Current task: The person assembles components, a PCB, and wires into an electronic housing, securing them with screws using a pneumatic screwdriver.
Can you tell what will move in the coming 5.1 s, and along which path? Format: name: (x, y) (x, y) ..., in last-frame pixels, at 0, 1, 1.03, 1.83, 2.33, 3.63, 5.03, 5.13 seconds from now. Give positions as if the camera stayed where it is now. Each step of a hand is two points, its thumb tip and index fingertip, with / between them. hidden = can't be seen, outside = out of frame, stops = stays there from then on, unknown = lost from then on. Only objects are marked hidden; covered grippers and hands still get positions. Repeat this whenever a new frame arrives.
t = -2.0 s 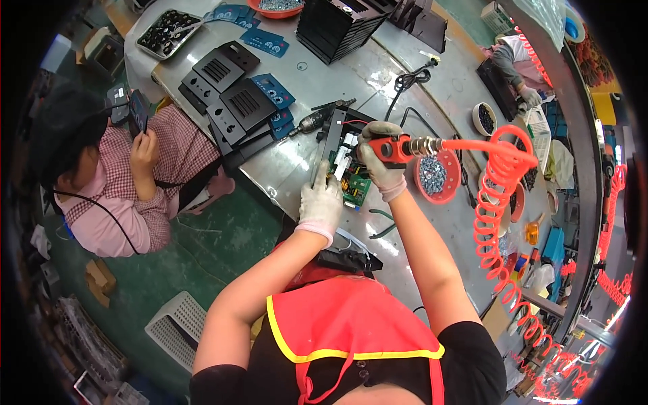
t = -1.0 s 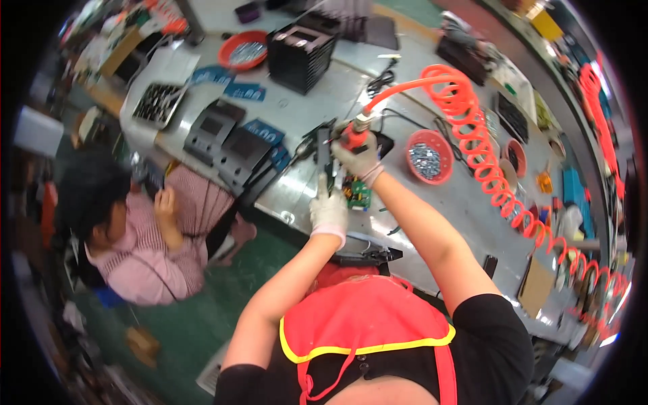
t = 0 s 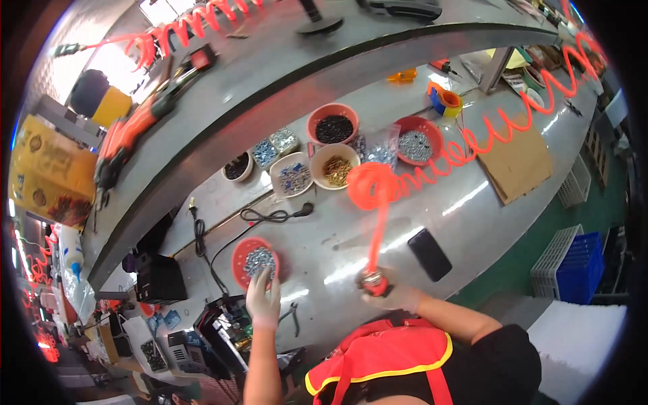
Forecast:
orange pneumatic screwdriver: (375, 285) (466, 241) (464, 239) (430, 235) (367, 290) (205, 343) (235, 330) (293, 316)
black electronics housing with circuit board: (231, 332) (231, 332) (231, 332) (231, 332) (231, 332) (242, 336) (245, 344) (247, 344)
left hand: (273, 282)/(268, 269) (311, 131)/(308, 130) (301, 130)/(298, 128) (262, 161)/(263, 157) (310, 305)/(316, 298) (260, 358)/(249, 351) (253, 369)/(231, 359) (253, 373)/(234, 361)
right hand: (364, 304)/(358, 286) (450, 245)/(455, 231) (449, 244)/(453, 231) (415, 243)/(418, 228) (361, 295)/(364, 263) (209, 341)/(200, 330) (243, 333)/(238, 318) (299, 320)/(295, 304)

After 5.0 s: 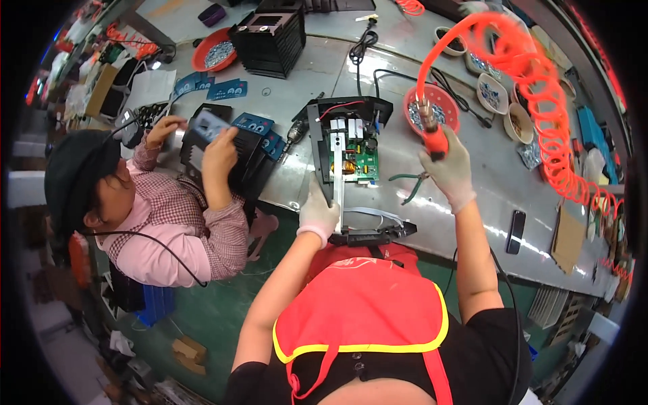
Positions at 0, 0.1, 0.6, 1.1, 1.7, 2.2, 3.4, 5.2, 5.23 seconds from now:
orange pneumatic screwdriver: (435, 142) (456, 181) (485, 221) (490, 230) stops
black electronics housing with circuit board: (347, 168) (350, 170) (375, 197) (368, 195) (374, 193) (385, 191) stops
white ribbon cable: (373, 212) (373, 212) (373, 212) (373, 212) (383, 244) (425, 230) (391, 246) (376, 229) (376, 228)
left hand: (329, 202)/(311, 172) (324, 207)/(313, 177) (355, 228)/(356, 202) (346, 239)/(342, 230) (341, 273)/(355, 261) (359, 240)/(362, 234) (376, 236)/(374, 231) (375, 217)/(372, 202) (375, 217)/(373, 203)
right hand: (425, 152)/(434, 135) (449, 188)/(459, 174) (477, 229)/(488, 218) (396, 238)/(396, 236) (389, 241)/(393, 236) (423, 238)/(416, 224) (388, 243)/(381, 246) (382, 221)/(375, 223) (381, 221)/(375, 223)

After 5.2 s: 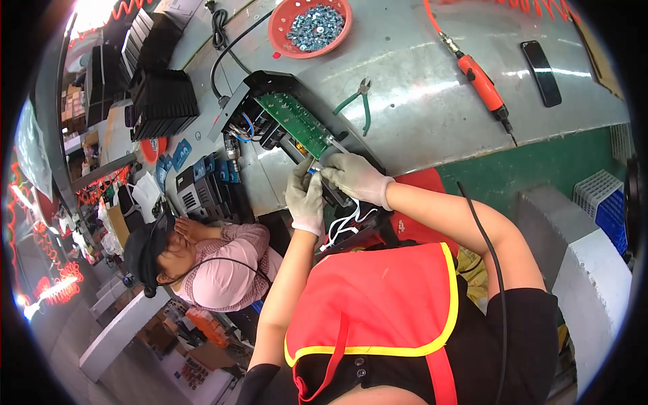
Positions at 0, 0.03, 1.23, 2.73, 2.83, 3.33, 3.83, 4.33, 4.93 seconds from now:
black electronics housing with circuit board: (302, 147) (302, 147) (302, 147) (302, 147) (302, 147) (314, 147) (327, 113) (332, 92) (337, 130)
white ribbon cable: (329, 180) (329, 180) (325, 189) (323, 203) (325, 201) (305, 178) stops
left hand: (317, 172)/(310, 159) (317, 173)/(310, 159) (315, 176)/(310, 162) (328, 158)/(325, 140) (328, 159)/(325, 140) (325, 184)/(315, 172) (371, 159)/(349, 147) (383, 134)/(373, 129) (353, 177)/(347, 179)
right hand: (326, 172)/(326, 174) (326, 172)/(327, 175) (319, 172)/(325, 179) (335, 146)/(338, 148) (334, 144)/(337, 148) (411, 184)/(397, 167) (442, 123)/(431, 106) (441, 78)/(428, 55) (361, 113)/(366, 96)

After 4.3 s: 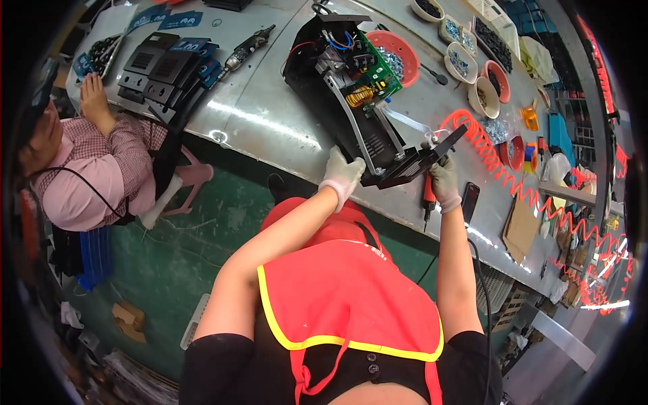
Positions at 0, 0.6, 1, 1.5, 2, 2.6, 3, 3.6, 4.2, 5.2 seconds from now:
black electronics housing with circuit board: (359, 104) (318, 129) (304, 134) (291, 126) (305, 125) (332, 127) (373, 125) (381, 134) (382, 143) (404, 155)
thin red and black wire: (302, 45) hidden hidden hidden hidden hidden hidden hidden (316, 157) (352, 187)
left hand: (356, 159)/(346, 151) (298, 170)/(287, 169) (294, 173)/(280, 183) (288, 172)/(273, 181) (293, 169)/(284, 179) (323, 175)/(315, 181) (331, 163)/(321, 143) (296, 115)/(327, 78) (298, 144)/(320, 97) (333, 176)/(338, 177)
right hand: (428, 159)/(428, 142) (346, 134)/(353, 128) (339, 131)/(345, 130) (343, 134)/(342, 132) (342, 145)/(333, 139) (399, 194)/(403, 174) (462, 195)/(470, 188) (296, 147)/(310, 138) (310, 172)/(309, 173) (333, 182)/(323, 172)

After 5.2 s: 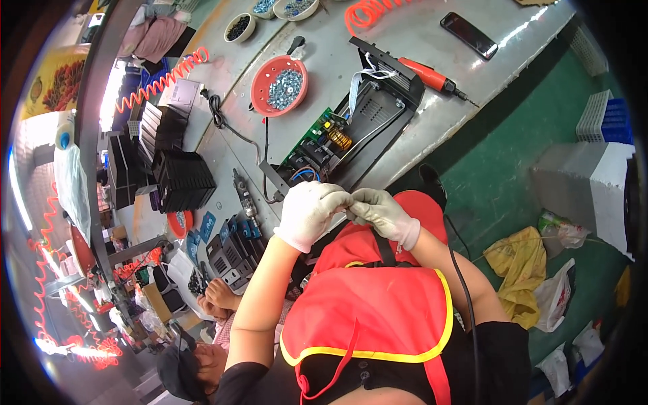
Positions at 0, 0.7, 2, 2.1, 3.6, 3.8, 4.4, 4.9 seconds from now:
black electronics housing with circuit board: (342, 127) (342, 127) (342, 127) (342, 127) (342, 131) (343, 132) (346, 141) (342, 140)
thin red and black wire: (344, 206) (326, 170) (325, 174) (325, 174) (326, 147) stops
left hand: (342, 204)/(345, 200) (304, 130)/(307, 123) (310, 126)/(313, 124) (310, 126)/(313, 125) (278, 198)/(274, 180) (292, 211)/(278, 188) (292, 213)/(275, 183) (295, 216)/(280, 190)
right hand: (353, 202)/(346, 201) (330, 143)/(332, 147) (325, 147)/(330, 149) (325, 147)/(330, 149) (320, 180)/(322, 189) (320, 185)/(321, 193) (310, 194)/(311, 201) (309, 192)/(309, 197)

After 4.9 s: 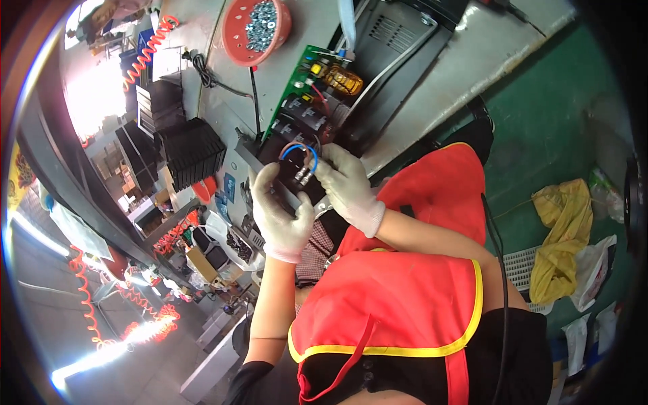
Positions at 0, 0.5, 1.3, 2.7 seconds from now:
black electronics housing with circuit board: (342, 86) (355, 93) (336, 94) (377, 62)
left hand: (298, 194)/(271, 167) (301, 203)/(282, 171) (272, 177)/(251, 146) (358, 158)/(321, 149)
right hand: (312, 160)/(313, 166) (324, 170)/(327, 175) (298, 149)/(299, 158) unknown

